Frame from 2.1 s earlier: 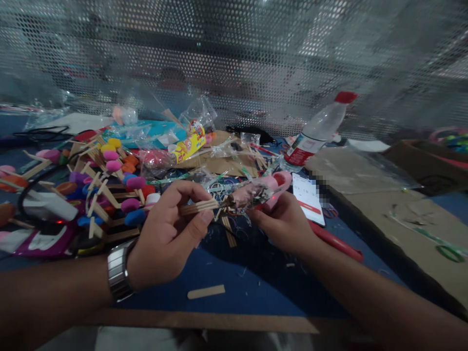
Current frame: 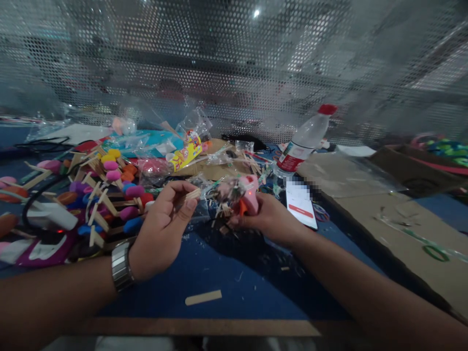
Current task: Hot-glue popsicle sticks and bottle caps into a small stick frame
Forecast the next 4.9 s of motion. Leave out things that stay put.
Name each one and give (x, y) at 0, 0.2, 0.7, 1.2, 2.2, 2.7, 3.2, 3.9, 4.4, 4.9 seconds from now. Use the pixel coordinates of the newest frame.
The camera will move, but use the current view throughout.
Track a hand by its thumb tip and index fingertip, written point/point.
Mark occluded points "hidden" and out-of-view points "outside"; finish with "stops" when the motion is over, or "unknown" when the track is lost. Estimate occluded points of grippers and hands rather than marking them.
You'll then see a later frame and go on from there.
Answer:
pink hot glue gun: (242, 193) (257, 183) (266, 176) (270, 193) (258, 209) (259, 211) (264, 208) (270, 207) stops
wooden popsicle stick panel: (192, 196) (192, 197) (200, 202) (209, 218) (213, 223) (216, 228) (216, 230) (212, 230) (213, 231) (215, 234)
wooden popsicle stick panel: (233, 220) (234, 214) (237, 196) (238, 217) (230, 228) (230, 232) (232, 233) (234, 235) stops
left hand: (199, 195)/(196, 193) (201, 196)/(197, 193) (207, 201)/(204, 202) (216, 221)/(217, 218) (221, 228)/(231, 224) (227, 234)/(232, 229) (223, 236)/(228, 229) (222, 237)/(225, 229) (222, 240)/(226, 231) (223, 244)/(228, 233)
right hand: (227, 223)/(237, 213) (233, 208)/(243, 204) (237, 200)/(247, 198) (245, 216)/(237, 214) (233, 232)/(234, 235) (231, 240)/(238, 238) (236, 235)/(240, 237) (244, 235)/(241, 233) stops

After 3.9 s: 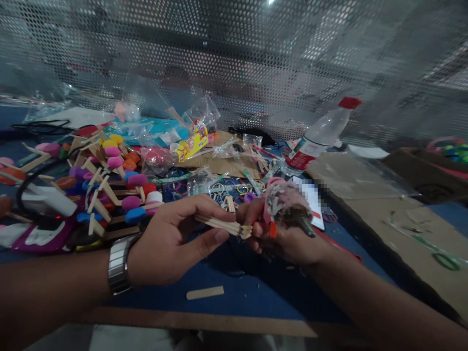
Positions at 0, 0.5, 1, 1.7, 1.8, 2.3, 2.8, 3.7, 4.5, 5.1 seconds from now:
pink hot glue gun: (283, 203) (282, 205) (283, 206) (288, 208) (289, 208) (287, 210) (288, 211) (290, 213) stops
wooden popsicle stick panel: (219, 224) (220, 225) (222, 229) (222, 232) (222, 232) (222, 233) (223, 235) stops
left hand: (230, 232)/(234, 224) (229, 235)/(235, 226) (230, 239)/(236, 229) (231, 242)/(236, 233) (231, 243)/(235, 235) (233, 246)/(238, 237) (234, 247)/(241, 240) (234, 250)/(235, 247) (233, 250)/(238, 243) (232, 250)/(238, 243)
right hand: (253, 231)/(248, 228) (252, 231)/(248, 231) (251, 232)/(249, 230) (251, 243)/(255, 235) (251, 241)/(254, 233) (248, 233)/(251, 229) (250, 233)/(249, 227) stops

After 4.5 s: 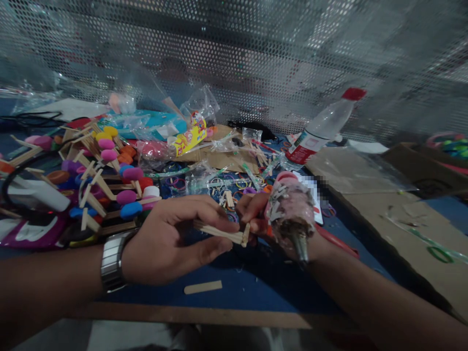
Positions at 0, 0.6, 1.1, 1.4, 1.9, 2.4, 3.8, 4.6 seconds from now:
left hand: (231, 245)/(236, 238) (230, 245)/(236, 238) (229, 246)/(234, 239) (231, 245)/(235, 238) (231, 245)/(235, 238) (233, 246)/(234, 231) (239, 253)/(240, 239) (239, 253)/(239, 238)
right hand: (247, 227)/(246, 221) (248, 227)/(246, 221) (247, 229)/(246, 221) (247, 228)/(247, 221) (248, 229)/(246, 221) (248, 230)/(248, 224) (243, 234)/(249, 230) (243, 234)/(245, 229)

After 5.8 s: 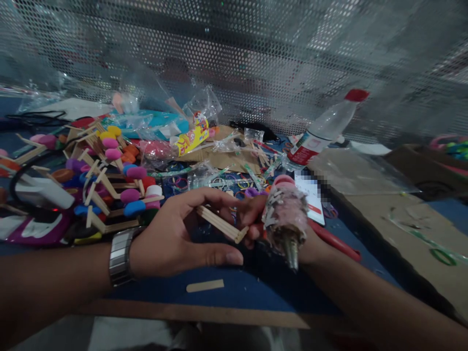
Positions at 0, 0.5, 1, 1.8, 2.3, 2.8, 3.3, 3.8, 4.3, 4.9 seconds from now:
pink hot glue gun: (285, 212) (289, 204) (293, 253) (292, 271) (295, 275) (298, 276) (301, 277) (301, 280) (300, 282) (297, 278)
wooden popsicle stick panel: (219, 223) (223, 191) (221, 201) (222, 203) (225, 207) (225, 210) (228, 209) (225, 210) stops
wooden popsicle stick panel: (242, 235) (237, 209) (235, 222) (236, 225) (237, 228) (234, 232) (238, 231) stops
left hand: (244, 265)/(237, 206) (239, 231)/(210, 164) (235, 233)/(224, 172) (230, 228)/(227, 174) (235, 236)/(233, 178) (235, 241)/(237, 180) (236, 239)/(237, 179) (237, 243)/(235, 178) (229, 233)/(232, 177) (229, 236)/(230, 177)
right hand: (246, 239)/(247, 227) (243, 216)/(249, 215) (247, 231)/(243, 228) (249, 237)/(241, 229) (254, 241)/(243, 233) unknown

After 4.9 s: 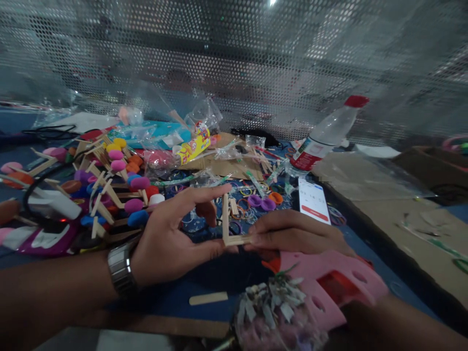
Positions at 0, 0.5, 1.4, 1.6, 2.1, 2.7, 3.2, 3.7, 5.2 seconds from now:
pink hot glue gun: (303, 292) (310, 269) (264, 175) (266, 175) (265, 174) (258, 179) stops
wooden popsicle stick panel: (226, 217) (223, 213) (225, 222) (226, 223) (226, 225) stops
wooden popsicle stick panel: (241, 240) (242, 234) (250, 246) (252, 247) (251, 248) (251, 248) stops
left hand: (232, 246)/(231, 187) (233, 244)/(224, 183) (237, 255)/(232, 190) (238, 256)/(234, 191) (233, 254)/(232, 192) (236, 256)/(233, 193) (233, 254)/(232, 193) (234, 256)/(233, 193) (237, 259)/(233, 195)
right hand: (257, 248)/(246, 246) (252, 235)/(254, 231) (255, 204)/(257, 189) (261, 207)/(257, 184) (260, 208)/(257, 184) (256, 211)/(251, 191) (256, 211)/(250, 192) (256, 213)/(251, 193) (259, 216)/(253, 193)

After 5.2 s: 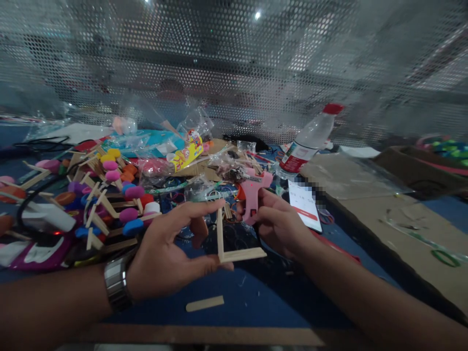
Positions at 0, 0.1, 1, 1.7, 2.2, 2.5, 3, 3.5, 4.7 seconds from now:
pink hot glue gun: (249, 185) (249, 185) (252, 182) (271, 190) (273, 192) (279, 194) (275, 180) (275, 182) (252, 198)
wooden popsicle stick panel: (220, 233) (220, 233) (221, 237) (216, 225) (213, 219) (212, 217) (238, 301) (220, 235) (227, 257)
wooden popsicle stick panel: (244, 254) (243, 254) (245, 258) (240, 243) (236, 236) (236, 234) (259, 319) (243, 258) (252, 280)
left hand: (231, 262)/(224, 201) (232, 263)/(225, 202) (232, 267)/(227, 204) (227, 253)/(218, 197) (224, 244)/(213, 191) (225, 244)/(213, 192) (231, 298)/(276, 267) (233, 268)/(229, 204) (233, 277)/(240, 224)
right hand: (251, 219)/(245, 198) (251, 220)/(245, 198) (252, 215)/(247, 195) (247, 213)/(248, 203) (246, 212)/(253, 202) (248, 212)/(254, 206) (256, 203)/(265, 187) (250, 189)/(260, 189) (229, 223)/(228, 211)

